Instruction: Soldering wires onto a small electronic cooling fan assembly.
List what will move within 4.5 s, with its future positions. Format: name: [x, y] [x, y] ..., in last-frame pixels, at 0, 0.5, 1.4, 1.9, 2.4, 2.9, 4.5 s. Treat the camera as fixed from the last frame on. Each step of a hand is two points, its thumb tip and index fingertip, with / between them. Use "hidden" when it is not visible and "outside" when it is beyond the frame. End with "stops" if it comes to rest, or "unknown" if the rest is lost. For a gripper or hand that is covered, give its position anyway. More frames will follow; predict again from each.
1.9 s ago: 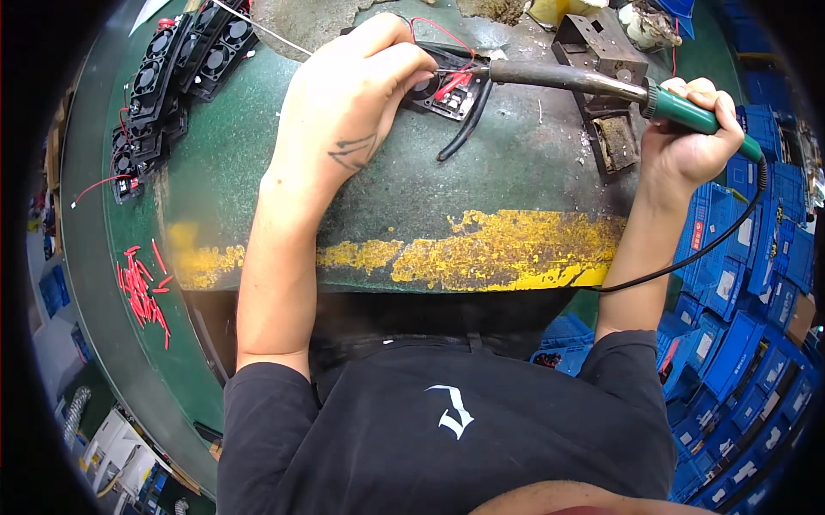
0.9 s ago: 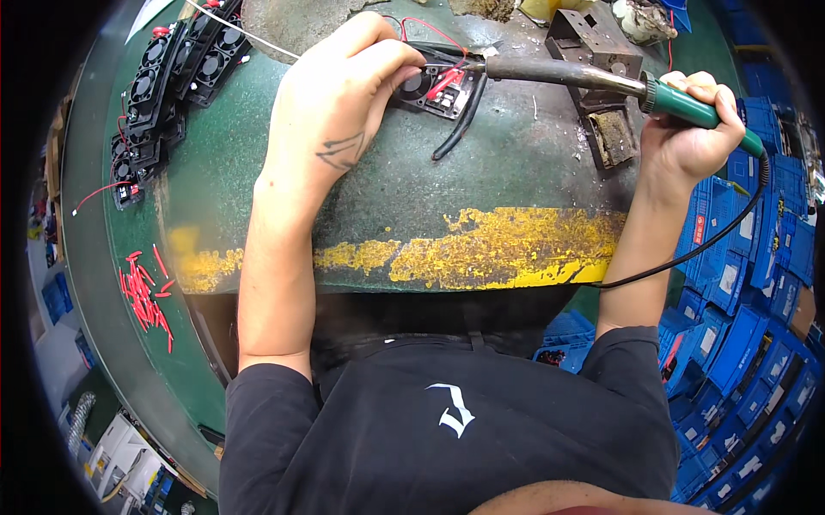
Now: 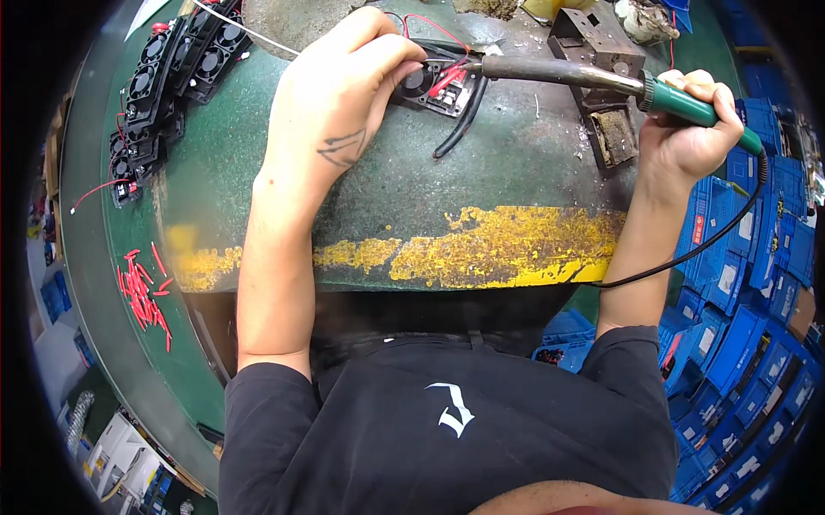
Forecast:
green-handled soldering iron: [625, 85] [623, 86] [624, 87] [628, 85] [625, 83] [623, 83] [595, 62]
black cooling fan assembly with red wires: [421, 81] [421, 81] [421, 81] [421, 81] [421, 81] [421, 81] [413, 60]
long silver solder wire: [264, 39] [263, 40] [264, 39] [267, 37] [272, 36] [273, 36] [203, 7]
left hand: [417, 64]/[422, 50] [417, 62]/[423, 48] [416, 63]/[421, 49] [422, 69]/[432, 53] [417, 69]/[435, 54] [417, 71]/[438, 55] [386, 74]/[405, 28]
right hand: [723, 98]/[699, 94] [723, 99]/[700, 96] [724, 99]/[703, 99] [728, 102]/[707, 100] [723, 101]/[703, 102] [723, 100]/[701, 100] [744, 107]/[719, 92]

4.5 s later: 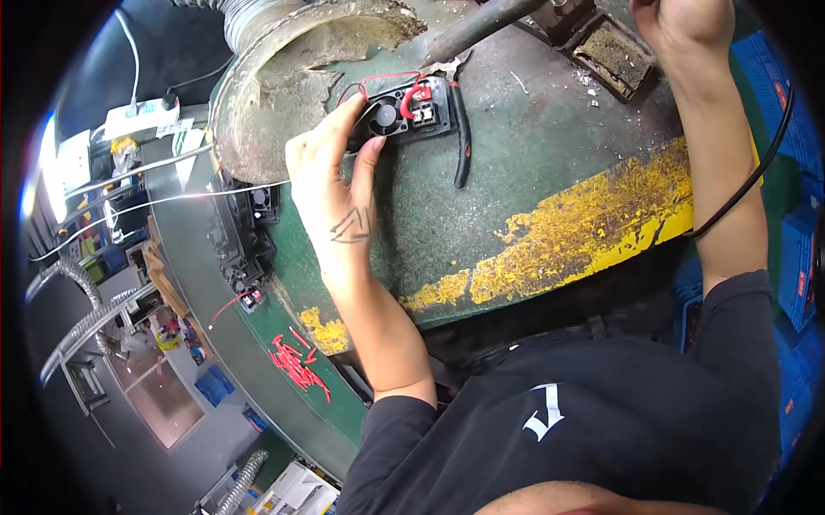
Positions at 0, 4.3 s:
left hand: [381, 140]/[361, 100] [385, 130]/[348, 84]

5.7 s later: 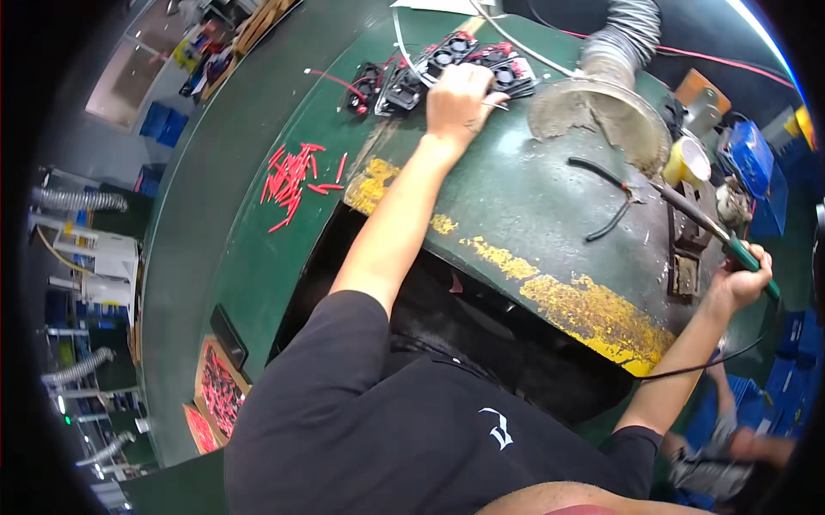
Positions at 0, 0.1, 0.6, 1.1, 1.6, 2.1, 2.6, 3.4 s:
green-handled soldering iron: [717, 232] [720, 233] [720, 236] [700, 232] [724, 269] [750, 321] [717, 289] [690, 276]
long silver solder wire: [405, 54] [406, 58] [406, 98] [410, 83] [402, 44] [404, 47] [396, 47] [394, 42]
left hand: [507, 103]/[489, 83] [504, 114]/[493, 94] [471, 184]/[449, 186] [456, 234]/[437, 230] [458, 230]/[440, 231] [457, 203]/[442, 209] [455, 198]/[440, 204] [460, 195]/[442, 201]
right hand: [763, 258]/[753, 252] [764, 258]/[754, 251] [765, 258]/[756, 259] [751, 246]/[741, 255] [767, 297]/[756, 304] [780, 365]/[773, 358] [742, 332]/[731, 326] [687, 311]/[693, 303]

